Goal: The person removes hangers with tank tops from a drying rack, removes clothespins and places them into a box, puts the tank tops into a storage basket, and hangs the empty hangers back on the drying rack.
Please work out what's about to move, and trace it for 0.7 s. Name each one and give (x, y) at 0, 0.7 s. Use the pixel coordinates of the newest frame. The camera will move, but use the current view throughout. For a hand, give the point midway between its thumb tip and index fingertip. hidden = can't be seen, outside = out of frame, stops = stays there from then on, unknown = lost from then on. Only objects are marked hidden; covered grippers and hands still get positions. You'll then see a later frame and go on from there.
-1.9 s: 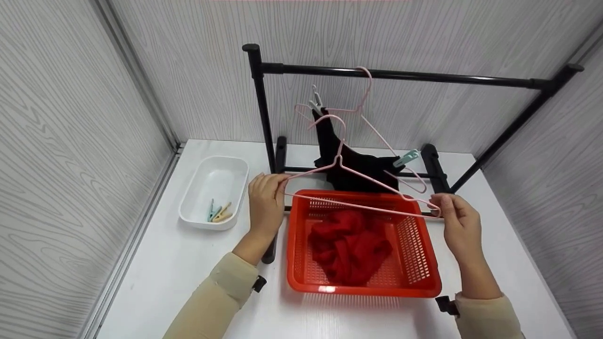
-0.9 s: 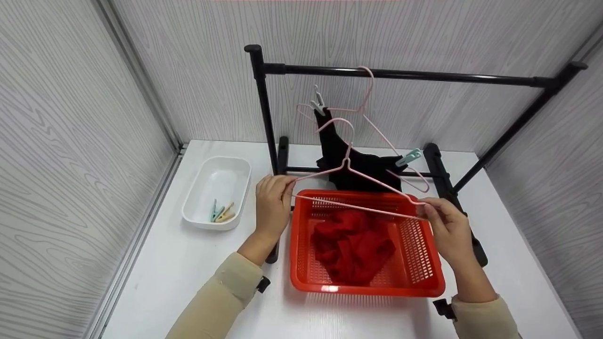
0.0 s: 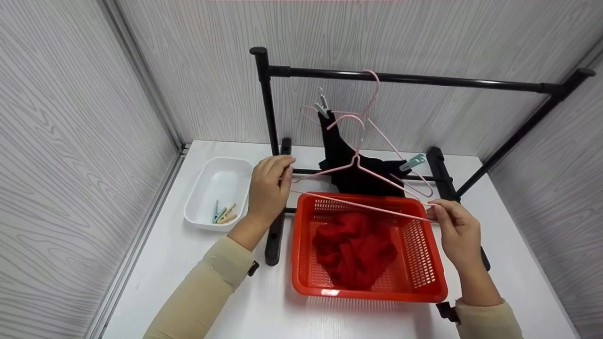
left hand: (289, 159) (282, 102)

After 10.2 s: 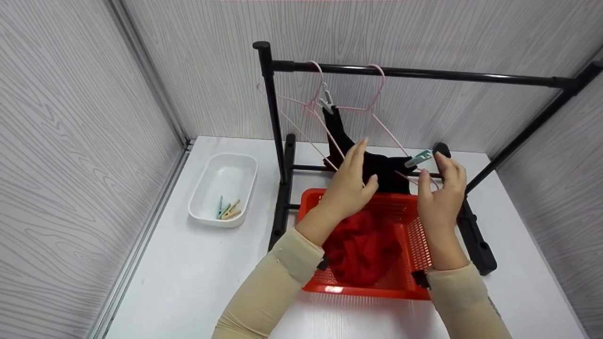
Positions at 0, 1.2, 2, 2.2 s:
teal clothespin: (418, 158) (418, 158) (436, 157) (444, 159)

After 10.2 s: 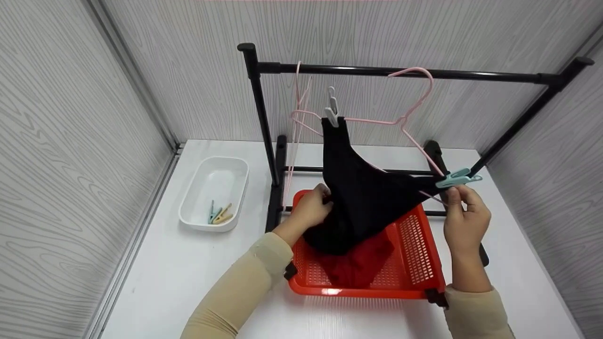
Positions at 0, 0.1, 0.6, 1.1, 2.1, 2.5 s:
left hand: (326, 194) (325, 196) (323, 202) (320, 195) (321, 149) (319, 117)

